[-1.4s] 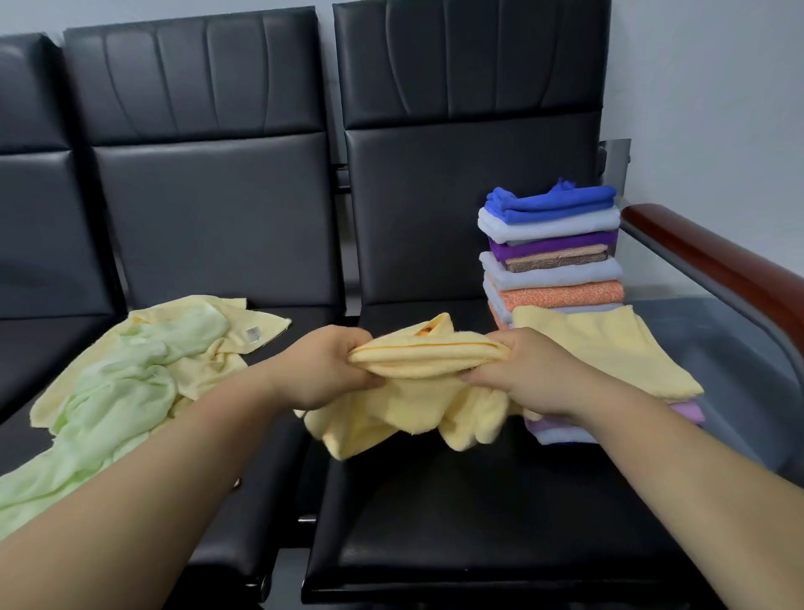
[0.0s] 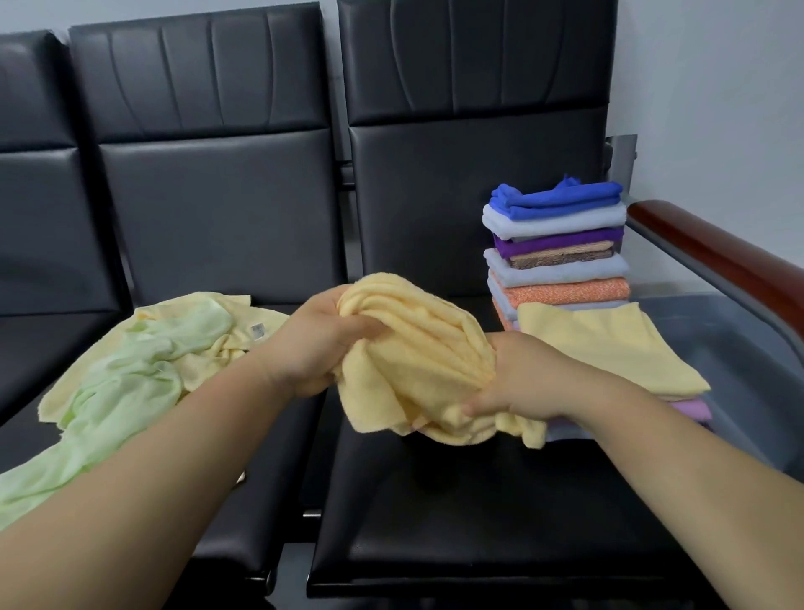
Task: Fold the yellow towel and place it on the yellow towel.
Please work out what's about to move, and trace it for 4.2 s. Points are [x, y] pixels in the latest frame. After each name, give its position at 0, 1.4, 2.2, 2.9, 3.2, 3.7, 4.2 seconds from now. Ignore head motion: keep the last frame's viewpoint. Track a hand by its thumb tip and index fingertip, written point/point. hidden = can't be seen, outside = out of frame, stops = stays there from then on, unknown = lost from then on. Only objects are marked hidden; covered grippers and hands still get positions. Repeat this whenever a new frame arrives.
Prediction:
yellow towel with red stripes: [417, 361] [420, 392] [388, 366] [404, 458] [397, 463] [406, 462] [407, 463]
left hand: [388, 328]/[397, 303] [379, 391]/[381, 359] [310, 405]/[322, 381] [377, 412]/[366, 425] [355, 412]/[347, 425] [345, 375]/[342, 390] [358, 370]/[353, 381]
right hand: [459, 408]/[462, 381] [482, 368]/[494, 367] [443, 404]/[449, 377] [439, 429]/[457, 431] [431, 417]/[455, 395] [489, 378]/[480, 388] [473, 373]/[475, 381]

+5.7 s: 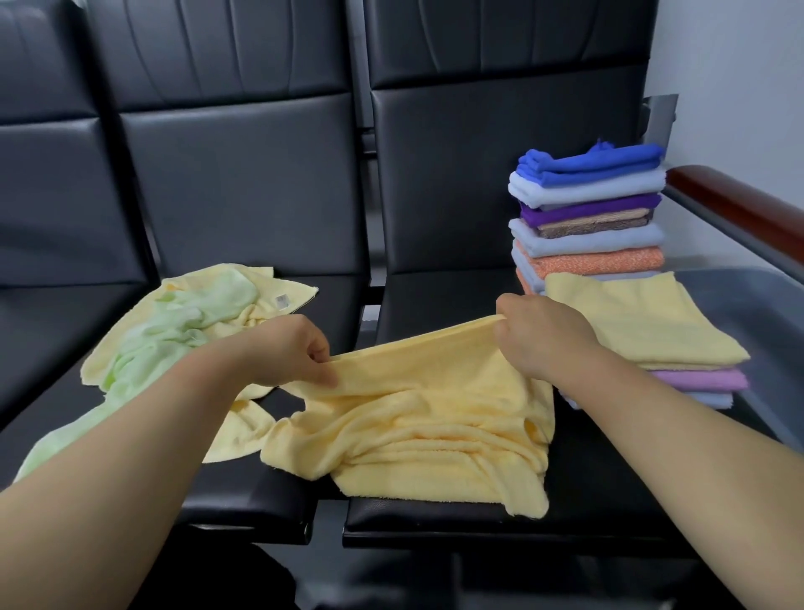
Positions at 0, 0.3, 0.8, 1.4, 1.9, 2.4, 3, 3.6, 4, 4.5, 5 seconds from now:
yellow towel with red stripes: [430, 415] [429, 415] [426, 411] [407, 393] [369, 189] [381, 349] [381, 395] [397, 379] [396, 379] [414, 381] [473, 358]
left hand: [333, 378]/[314, 377] [332, 384]/[316, 381] [312, 365]/[303, 365] [269, 339]/[275, 339] [206, 156]/[211, 159] [245, 328]/[250, 340] [262, 329]/[266, 344] [292, 324]/[285, 341] [291, 328]/[287, 337] [395, 352]/[384, 352] [459, 366]/[463, 353]
right hand: [512, 313]/[512, 324] [522, 312]/[520, 323] [523, 314]/[525, 325] [498, 294]/[510, 288] [513, 125]/[501, 134] [487, 341]/[499, 360] [486, 325]/[485, 341] [495, 321]/[503, 308] [490, 329]/[500, 317] [473, 345]/[468, 358] [497, 394]/[505, 411]

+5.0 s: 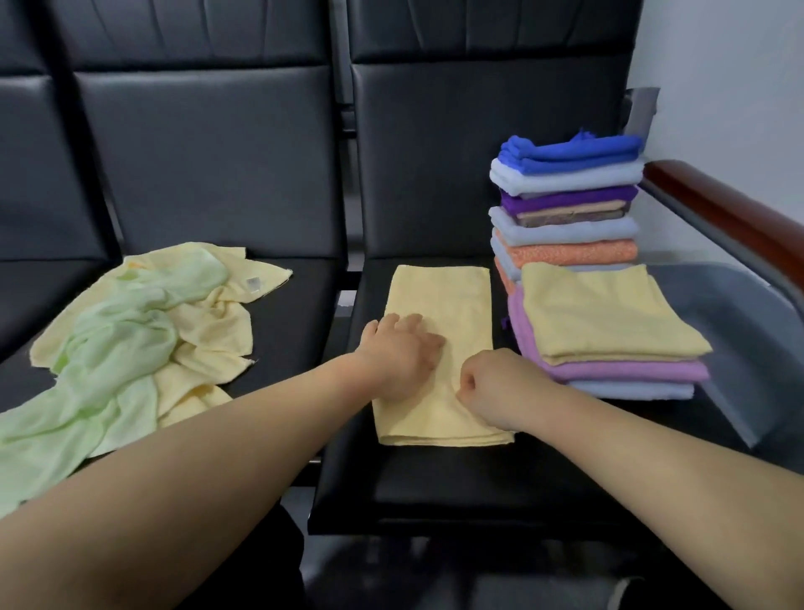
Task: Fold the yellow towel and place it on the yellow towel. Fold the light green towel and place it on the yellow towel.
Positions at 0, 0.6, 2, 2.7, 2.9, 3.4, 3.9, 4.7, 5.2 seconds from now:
yellow towel with red stripes: [447, 346] [436, 343] [417, 378] [408, 372] [418, 330] [528, 322] [512, 319] [606, 304] [606, 304]
light green towel: [111, 358] [111, 358] [111, 358] [111, 358] [111, 358] [111, 358] [111, 358] [111, 358] [77, 350]
left hand: [432, 354]/[437, 341] [380, 439]/[412, 403] [351, 317]/[355, 326] [360, 318]/[359, 333] [374, 278]/[373, 296] [526, 266]/[526, 275] [519, 268]/[492, 269] [142, 341]/[122, 331] [113, 312]/[90, 335]
right hand: [469, 383]/[477, 399] [457, 394]/[455, 407] [468, 324]/[470, 308] [451, 331]/[461, 335] [482, 275]/[496, 280] [635, 262]/[649, 272] [608, 275]/[630, 258] [201, 378]/[213, 355] [164, 383]/[193, 357]

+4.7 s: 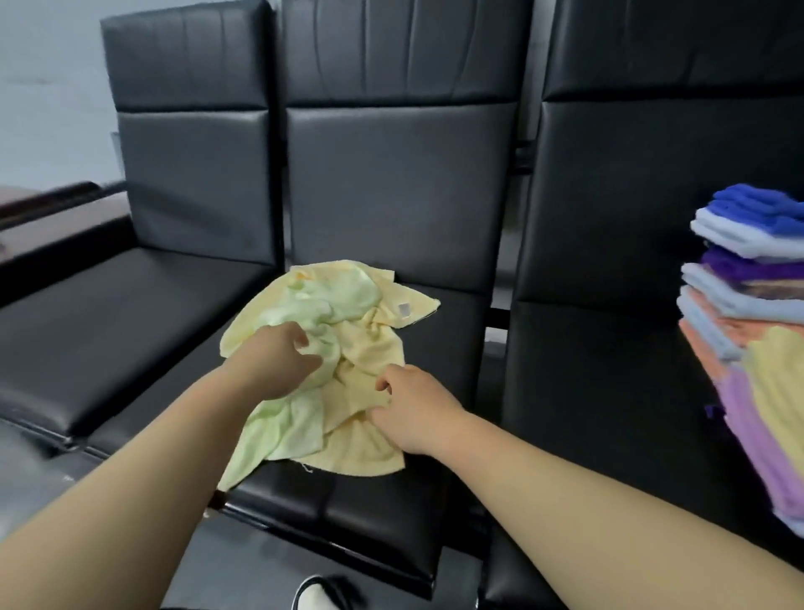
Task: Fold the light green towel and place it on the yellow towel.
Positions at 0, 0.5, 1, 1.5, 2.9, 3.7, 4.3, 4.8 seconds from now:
light green towel: [305, 371] [301, 367] [369, 379] [454, 392] [632, 386] [622, 401] [634, 412] [643, 413]
left hand: [320, 356]/[302, 342] [299, 324]/[281, 343] [369, 300]/[367, 307] [390, 305]/[390, 326] [566, 454]/[560, 427] [610, 398]/[578, 400] [589, 380]/[570, 392] [589, 442]/[568, 428]
right hand: [369, 405]/[376, 382] [336, 402]/[354, 378] [428, 333]/[424, 331] [520, 279]/[541, 307] [628, 446]/[620, 449] [619, 454]/[641, 449] [673, 389]/[664, 403] [651, 440]/[715, 453]

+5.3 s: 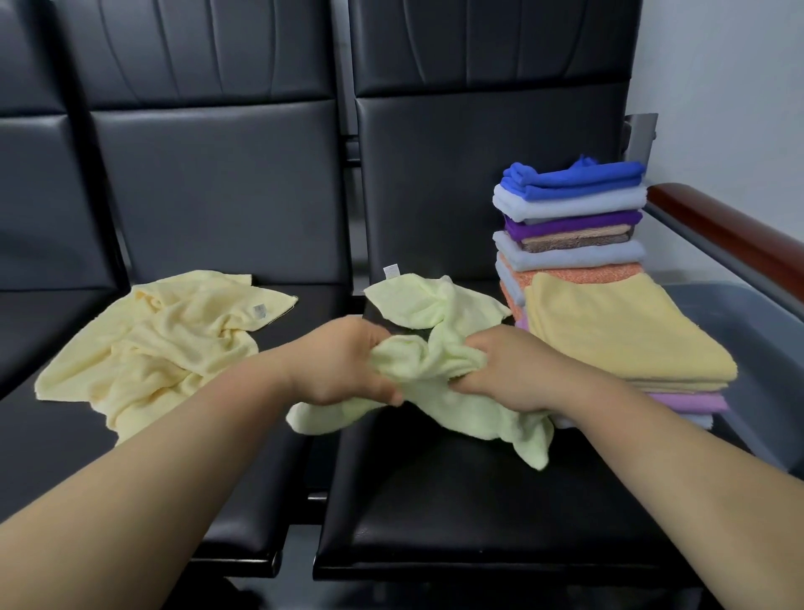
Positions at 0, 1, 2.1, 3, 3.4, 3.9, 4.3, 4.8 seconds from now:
light green towel: [433, 358] [426, 347] [429, 355] [421, 333] [426, 349] [409, 337] [406, 353] [391, 346]
left hand: [400, 398]/[391, 380] [388, 314]/[402, 308] [392, 390]/[377, 383] [382, 330]/[378, 329] [381, 383]/[378, 357] [368, 326]/[390, 300] [339, 365]/[336, 351] [323, 321]/[328, 326]
right hand: [447, 383]/[472, 384] [432, 388]/[435, 364] [449, 373]/[463, 376] [447, 361]/[438, 343] [459, 357]/[471, 365] [461, 383]/[469, 377] [444, 363]/[440, 342] [460, 340]/[458, 337]

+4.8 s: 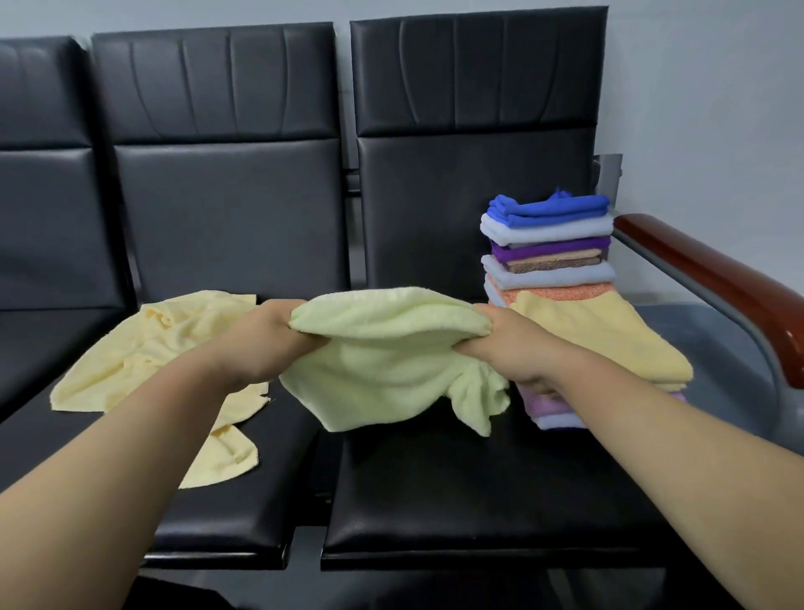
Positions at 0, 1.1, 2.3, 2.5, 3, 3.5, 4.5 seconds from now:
light green towel: [392, 352] [389, 305] [404, 447] [405, 446] [408, 452] [409, 454] [398, 443]
left hand: [332, 329]/[336, 334] [326, 328]/[320, 318] [355, 359]/[335, 366] [355, 349]/[338, 359] [369, 361]/[367, 365] [380, 367]/[374, 365] [346, 374]/[317, 361]
right hand: [453, 347]/[450, 344] [460, 334]/[475, 319] [462, 387]/[461, 387] [472, 381]/[467, 370] [476, 359]/[473, 360] [483, 371]/[477, 370] [461, 366]/[459, 365]

